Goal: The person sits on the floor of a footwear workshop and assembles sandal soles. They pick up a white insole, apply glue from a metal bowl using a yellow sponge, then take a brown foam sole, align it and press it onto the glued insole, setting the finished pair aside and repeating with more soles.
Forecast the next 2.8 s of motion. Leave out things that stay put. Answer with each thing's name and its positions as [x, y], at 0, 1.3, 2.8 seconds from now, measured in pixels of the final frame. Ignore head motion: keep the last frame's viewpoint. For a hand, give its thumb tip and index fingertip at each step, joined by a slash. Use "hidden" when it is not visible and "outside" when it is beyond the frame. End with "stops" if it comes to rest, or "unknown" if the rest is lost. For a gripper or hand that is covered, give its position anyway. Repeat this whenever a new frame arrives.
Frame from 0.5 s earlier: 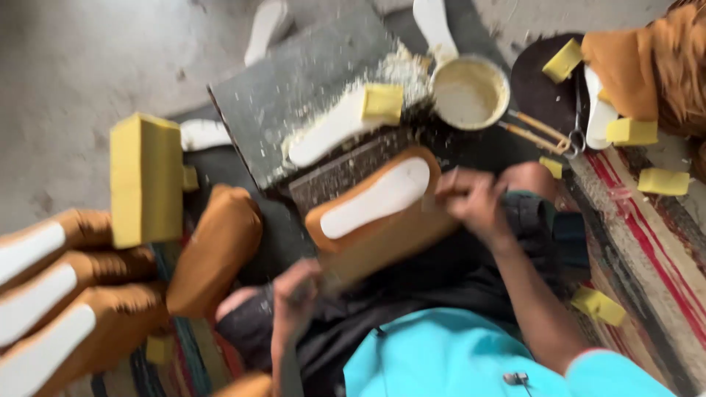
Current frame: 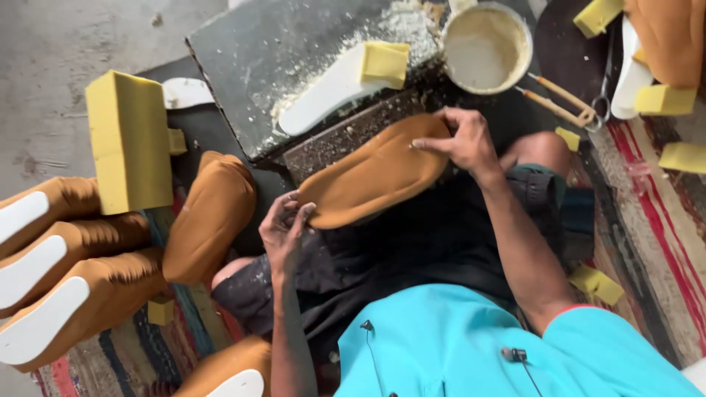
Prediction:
brown foam sole: [373, 172] [369, 143] [369, 143]
small yellow glue sponge: [384, 63] [464, 46] hidden
left hand: [307, 203]/[300, 189] [291, 120]/[282, 102] [366, 12]/outside
right hand: [417, 140]/[425, 120] [479, 45]/[485, 32] [326, 89]/[323, 68]

